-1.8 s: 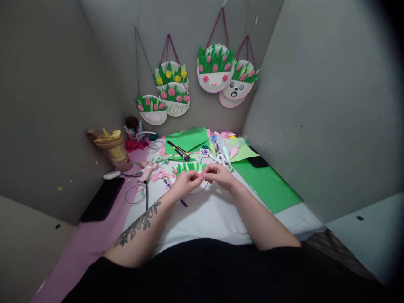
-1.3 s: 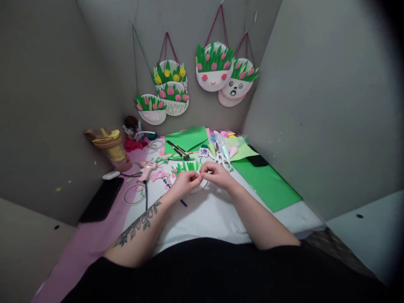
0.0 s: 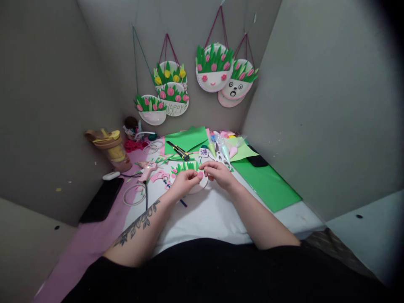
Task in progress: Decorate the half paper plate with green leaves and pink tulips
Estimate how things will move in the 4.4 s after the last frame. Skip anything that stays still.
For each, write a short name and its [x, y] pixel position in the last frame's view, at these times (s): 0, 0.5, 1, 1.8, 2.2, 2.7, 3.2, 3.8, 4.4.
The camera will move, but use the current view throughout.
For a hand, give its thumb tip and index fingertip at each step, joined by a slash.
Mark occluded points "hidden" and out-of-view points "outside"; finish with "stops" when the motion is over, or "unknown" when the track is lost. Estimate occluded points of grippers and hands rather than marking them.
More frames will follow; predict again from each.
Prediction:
right hand: [203, 170]/[200, 171] [203, 173]/[204, 175] [203, 173]/[203, 175] [202, 175]/[201, 177] [202, 173]/[203, 176] [202, 173]/[203, 176] [202, 173]/[202, 176] stops

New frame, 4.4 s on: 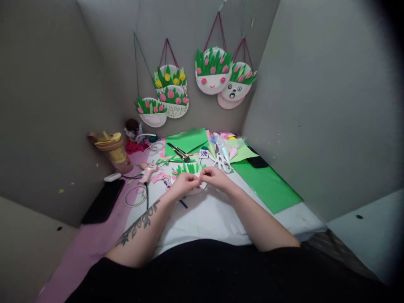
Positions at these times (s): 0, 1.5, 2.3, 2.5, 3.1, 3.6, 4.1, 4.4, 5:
white-handled scissors: [220, 157] [216, 154] [187, 171] [190, 170] [186, 178] stops
small pink paper piece: [199, 179] [183, 161] [188, 167] [187, 164] [176, 160] stops
left hand: [201, 182]/[200, 187] [185, 162]/[184, 169] [193, 168]/[193, 173] [189, 166]/[189, 170] [176, 160]/[179, 163] stops
right hand: [201, 178]/[201, 180] [219, 159]/[218, 160] [196, 178]/[189, 185] [194, 186]/[190, 185] [186, 195]/[187, 193] [186, 195]/[188, 193] [191, 196]/[189, 193] [192, 196]/[190, 192] [194, 196]/[192, 192]

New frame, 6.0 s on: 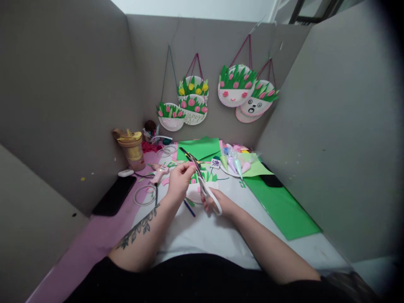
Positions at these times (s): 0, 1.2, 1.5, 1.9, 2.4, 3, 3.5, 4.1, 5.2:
white-handled scissors: [203, 183] [205, 182] [205, 181] [207, 182] [209, 188] [211, 178] [217, 171] [206, 179] [198, 185]
small pink paper piece: [193, 166] [194, 168] [194, 168] [193, 170] [192, 180] [203, 190] [204, 184] [191, 164] [188, 165]
left hand: [196, 166]/[195, 171] [195, 169]/[192, 174] [195, 170]/[193, 174] [196, 172]/[194, 177] [192, 181]/[191, 183] [203, 195]/[203, 198] [204, 182]/[203, 186] [192, 163]/[192, 166] [190, 163]/[190, 167]
right hand: [202, 202]/[203, 199] [216, 204]/[212, 200] [217, 204]/[214, 200] [219, 203]/[217, 201] [222, 206]/[222, 204] [205, 194]/[208, 190] [205, 184]/[211, 183] [202, 191]/[204, 193] [194, 201]/[198, 201]

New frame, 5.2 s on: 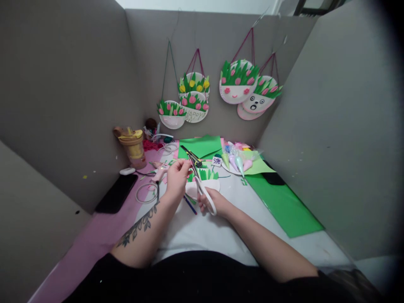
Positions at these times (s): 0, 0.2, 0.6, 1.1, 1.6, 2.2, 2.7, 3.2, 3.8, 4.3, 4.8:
white-handled scissors: [199, 183] [199, 183] [199, 182] [200, 182] [202, 181] [204, 181] [206, 180] [208, 182] [212, 185] [231, 165] [229, 165]
small pink paper piece: [189, 162] [189, 162] [189, 162] [190, 162] [190, 163] [191, 164] [192, 166] [193, 170] [193, 177] [207, 176] [212, 178]
left hand: [191, 160]/[191, 164] [191, 161]/[191, 164] [190, 161]/[191, 164] [192, 162]/[192, 166] [193, 162]/[192, 167] [193, 163]/[193, 169] [194, 165]/[192, 172] [193, 170]/[192, 176] [193, 177]/[189, 182] [207, 174]/[206, 177] [212, 179]/[211, 182]
right hand: [195, 199]/[199, 199] [196, 199]/[200, 199] [197, 199]/[201, 199] [197, 201]/[201, 199] [204, 200]/[204, 199] [208, 200]/[207, 199] [213, 200]/[213, 199] [219, 201]/[219, 200] [224, 201]/[224, 200] [215, 180]/[217, 177] [214, 179]/[219, 176]

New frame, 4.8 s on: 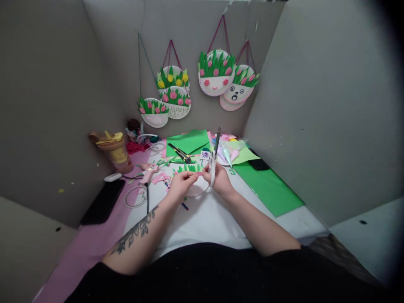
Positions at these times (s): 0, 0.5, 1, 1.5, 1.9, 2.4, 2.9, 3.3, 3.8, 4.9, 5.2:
white-handled scissors: [214, 158] [205, 166] [213, 160] [206, 163] [213, 160] [207, 163] [205, 165] [201, 168] [206, 164] [191, 177] [191, 177]
small pink paper piece: [199, 173] [198, 181] [199, 174] [199, 180] [198, 174] [199, 177] [196, 176] [198, 178] [198, 179] [179, 163] [180, 163]
left hand: [199, 175]/[199, 177] [196, 180]/[196, 184] [199, 175]/[198, 180] [201, 181]/[199, 185] [198, 176]/[197, 181] [196, 176]/[197, 178] [194, 174]/[195, 177] [196, 179]/[197, 181] [198, 181]/[197, 185] [180, 161]/[180, 169] [181, 162]/[180, 170]
right hand: [201, 174]/[206, 170] [202, 180]/[204, 176] [200, 173]/[206, 170] [200, 178]/[204, 174] [199, 175]/[204, 171] [197, 177]/[203, 175] [196, 178]/[201, 176] [197, 181]/[201, 177] [199, 179]/[203, 175] [190, 195]/[192, 194] [189, 195]/[193, 194]

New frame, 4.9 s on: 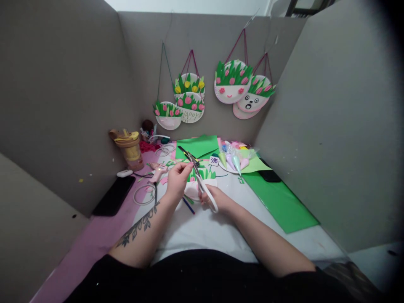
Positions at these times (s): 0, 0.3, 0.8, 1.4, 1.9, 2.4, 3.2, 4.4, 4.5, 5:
white-handled scissors: [201, 180] [201, 180] [201, 181] [201, 181] [202, 181] [204, 181] [208, 184] [205, 180] [204, 180] [221, 170]
small pink paper piece: [191, 165] [192, 165] [191, 165] [191, 166] [191, 166] [192, 167] [191, 173] [200, 188] [200, 188] [207, 178]
left hand: [192, 164]/[191, 171] [193, 164]/[191, 172] [192, 165]/[190, 172] [192, 165]/[189, 173] [192, 165]/[189, 172] [193, 166]/[189, 172] [192, 174]/[188, 178] [198, 193]/[197, 195] [197, 193]/[197, 194] [206, 177]/[206, 179]
right hand: [198, 198]/[201, 197] [198, 198]/[201, 197] [198, 196]/[201, 197] [198, 196]/[201, 197] [202, 198]/[202, 196] [207, 198]/[207, 197] [215, 201]/[218, 201] [202, 192]/[204, 189] [201, 192]/[204, 190] [206, 178]/[211, 178]

